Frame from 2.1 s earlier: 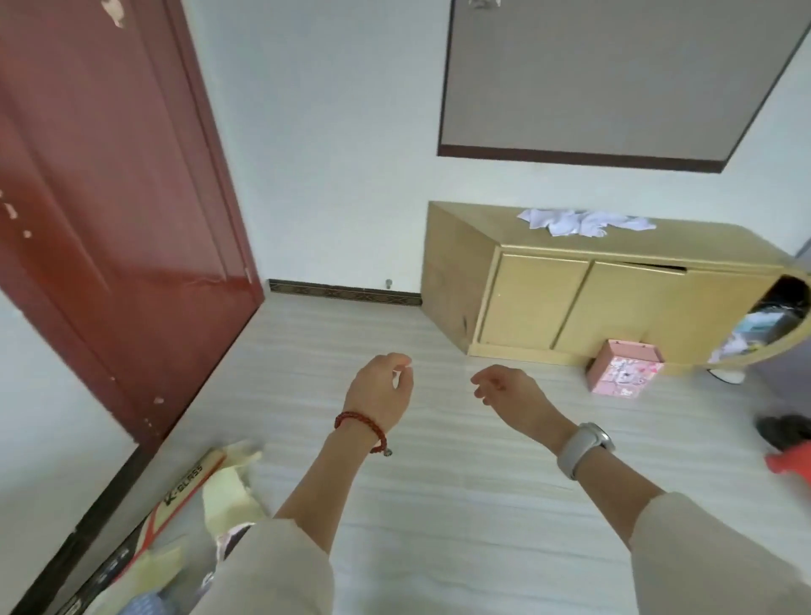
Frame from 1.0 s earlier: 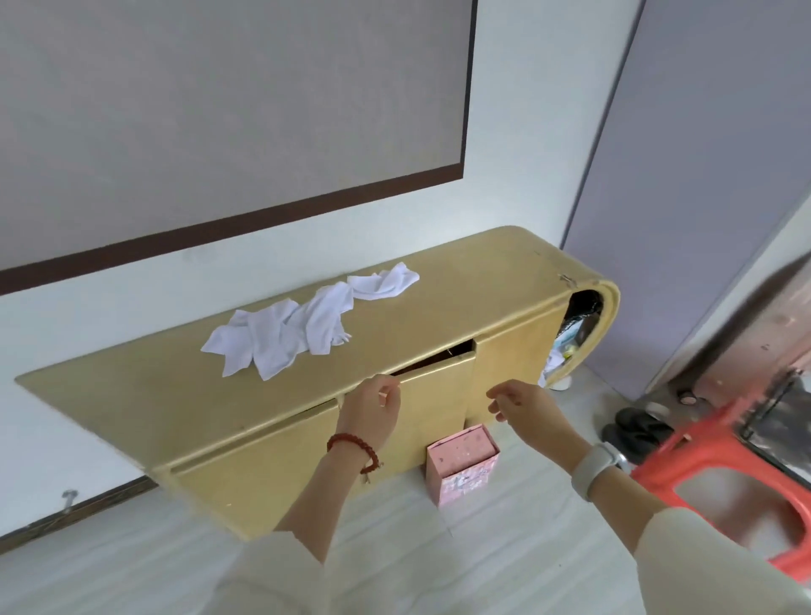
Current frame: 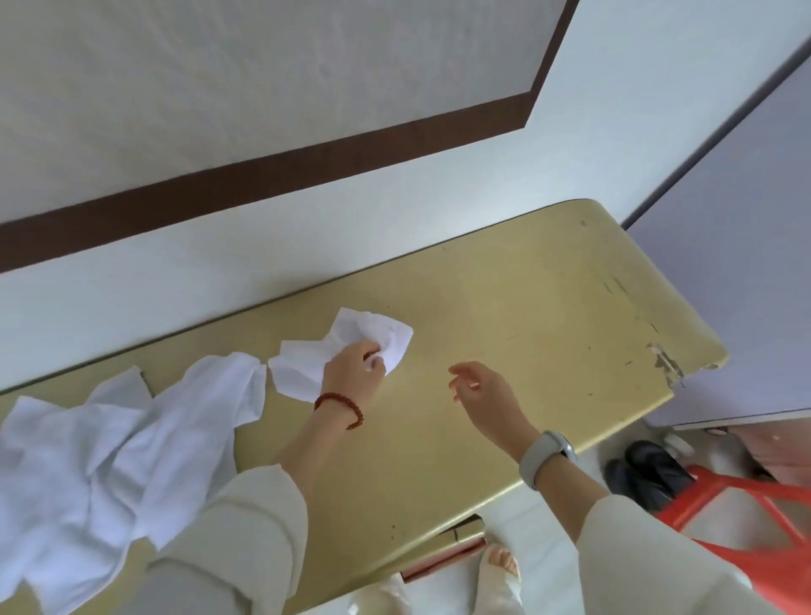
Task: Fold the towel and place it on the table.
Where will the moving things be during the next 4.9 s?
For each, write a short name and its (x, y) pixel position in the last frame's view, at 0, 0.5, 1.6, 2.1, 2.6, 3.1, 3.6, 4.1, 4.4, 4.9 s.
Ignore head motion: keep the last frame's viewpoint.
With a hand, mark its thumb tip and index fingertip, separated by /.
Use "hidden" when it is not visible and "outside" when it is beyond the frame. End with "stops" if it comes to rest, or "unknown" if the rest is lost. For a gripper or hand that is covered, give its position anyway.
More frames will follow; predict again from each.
white towel with small orange label: (342, 350) (478, 376) (607, 245) (586, 354) (566, 342) (552, 344) stops
left hand: (371, 357)/(376, 366) (474, 385)/(441, 377) (509, 258)/(517, 245) (558, 424)/(562, 427) (492, 343)/(496, 338) (475, 336)/(478, 336) (480, 337)/(479, 331) (479, 335)/(478, 330) (477, 335)/(475, 329) (472, 333)/(472, 330)
right hand: (459, 383)/(445, 370) (492, 338)/(491, 346) (703, 153)/(668, 162) (665, 350)/(655, 356) (606, 282)/(593, 283) (585, 286)/(577, 288) (525, 322)/(525, 322) (524, 325)/(523, 320) (521, 319)/(522, 317) (518, 314)/(518, 315)

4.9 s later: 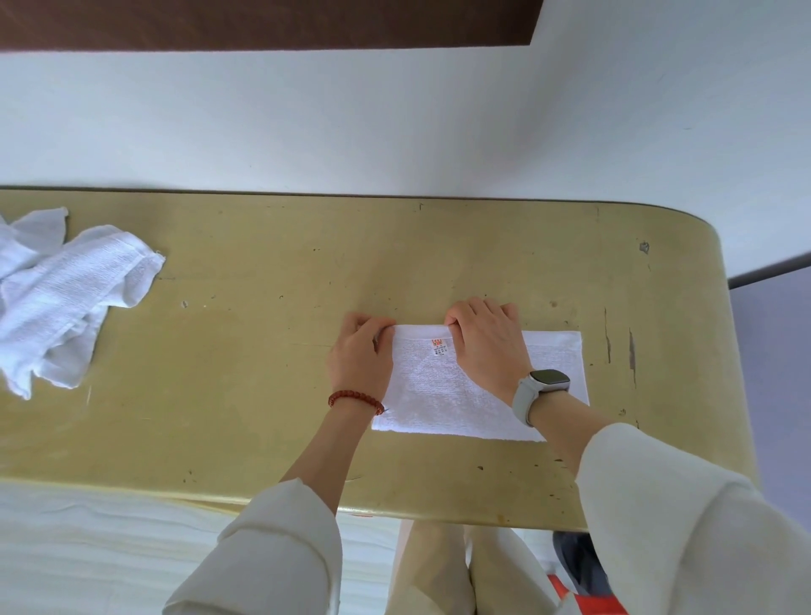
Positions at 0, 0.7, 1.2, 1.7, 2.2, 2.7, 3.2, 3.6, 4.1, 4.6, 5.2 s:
white towel with small orange label: (471, 383) (482, 382) (486, 383) (415, 374) (414, 372) (408, 373) (433, 391) (425, 361) (416, 352) (410, 352) (410, 352)
left hand: (383, 326)/(391, 321) (445, 326)/(447, 330) (469, 374)/(476, 364) (409, 399)/(412, 386) (443, 458)/(439, 438) (465, 475)/(443, 468) (428, 442)/(425, 446) (364, 335)/(373, 336) (355, 325)/(362, 336) (356, 327)/(354, 333) (391, 356)/(369, 330)
right hand: (466, 328)/(458, 330) (529, 329)/(522, 334) (574, 346)/(563, 345) (510, 430)/(519, 439) (518, 445)/(503, 441) (509, 428)/(505, 446) (509, 420)/(498, 415) (461, 306)/(448, 297) (447, 289)/(442, 287) (423, 343)/(409, 319) (415, 340)/(403, 311)

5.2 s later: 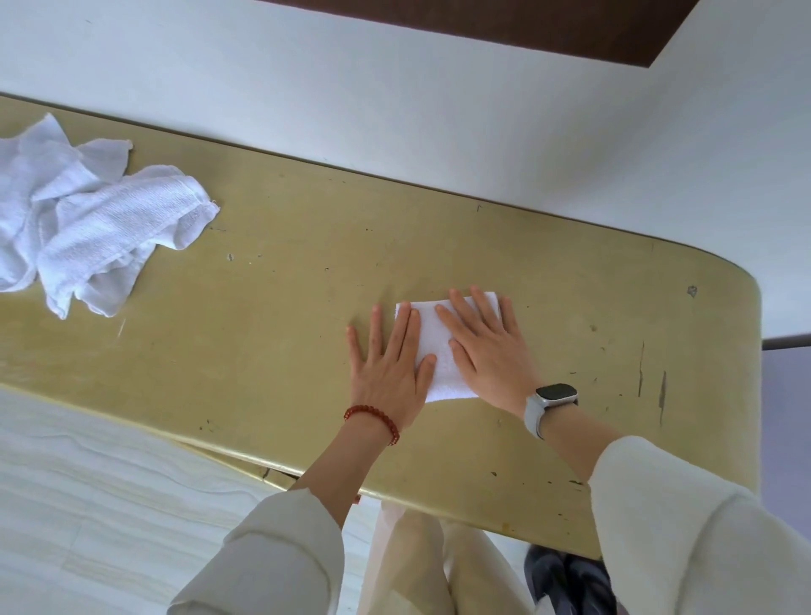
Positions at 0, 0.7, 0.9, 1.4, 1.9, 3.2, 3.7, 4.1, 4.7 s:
white towel with small orange label: (444, 347) (449, 345) (422, 340) outside hidden hidden hidden hidden hidden
left hand: (425, 348)/(406, 318) (401, 335)/(396, 337) (380, 338)/(374, 341) outside unknown
right hand: (453, 337)/(444, 306) (485, 326)/(491, 325) (473, 314)/(476, 300) outside unknown

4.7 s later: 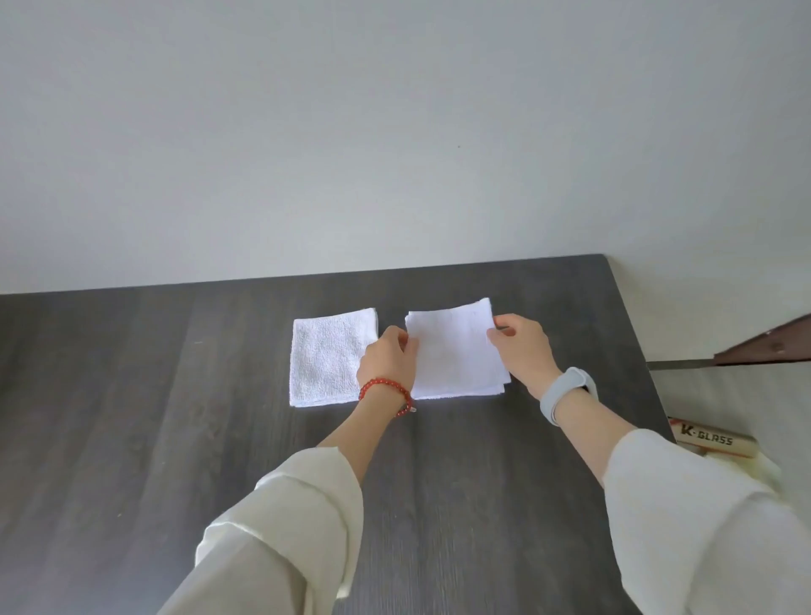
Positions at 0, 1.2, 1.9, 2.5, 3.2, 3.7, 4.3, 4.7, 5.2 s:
white towel with small orange label: (455, 346) (466, 354) outside hidden hidden hidden hidden hidden hidden
left hand: (410, 334)/(407, 342) (439, 350)/(431, 309) outside unknown
right hand: (493, 326)/(487, 322) (507, 349)/(501, 318) outside unknown

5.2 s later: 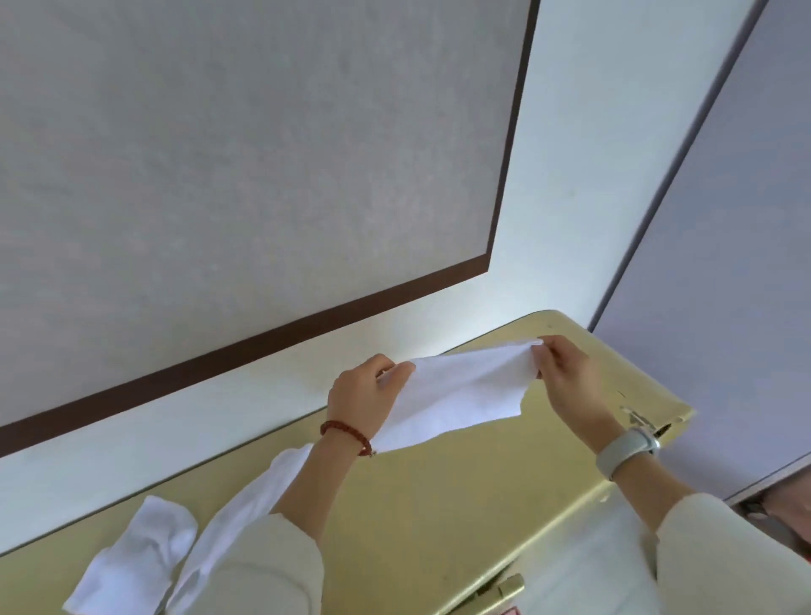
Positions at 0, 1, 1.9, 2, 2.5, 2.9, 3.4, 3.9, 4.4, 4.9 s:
plain white towel: (456, 393) (526, 400) (525, 322) (534, 343) (566, 419) (552, 413) (549, 415) stops
left hand: (407, 363)/(395, 380) (534, 325)/(548, 331) (469, 331)/(474, 328) (491, 371)/(498, 367) (530, 453)/(534, 453) (491, 423)/(494, 421) (486, 418)/(487, 422) (514, 402)/(511, 403) stops
right hand: (536, 344)/(525, 352) (551, 399)/(553, 404) (582, 290)/(573, 294) (595, 324)/(592, 328) (622, 396)/(614, 401) (572, 359)/(563, 361) (562, 364)/(557, 366) (543, 382)/(541, 385) (539, 382)/(540, 384) (533, 376)/(531, 381)

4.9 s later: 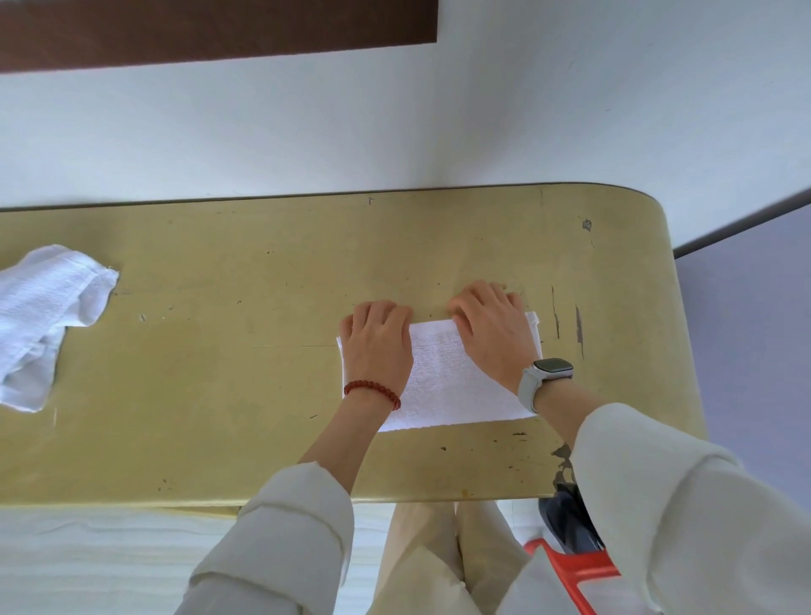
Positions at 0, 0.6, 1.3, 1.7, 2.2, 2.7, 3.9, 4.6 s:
plain white towel: (438, 372) (419, 374) (370, 365) (366, 369) (365, 373) (362, 373) (348, 360) (354, 357)
left hand: (395, 325)/(406, 323) (393, 356)/(383, 325) (400, 458)/(397, 456) (417, 461)/(397, 450) (387, 445)/(399, 427) (322, 378)/(330, 385) (312, 369)/(303, 346) (306, 378)/(301, 365)
right hand: (467, 308)/(460, 312) (496, 369)/(493, 347) (481, 423)/(477, 426) (472, 410)/(461, 423) (460, 422)/(445, 405) (392, 333)/(394, 338) (380, 343)/(362, 318) (382, 327)/(386, 314)

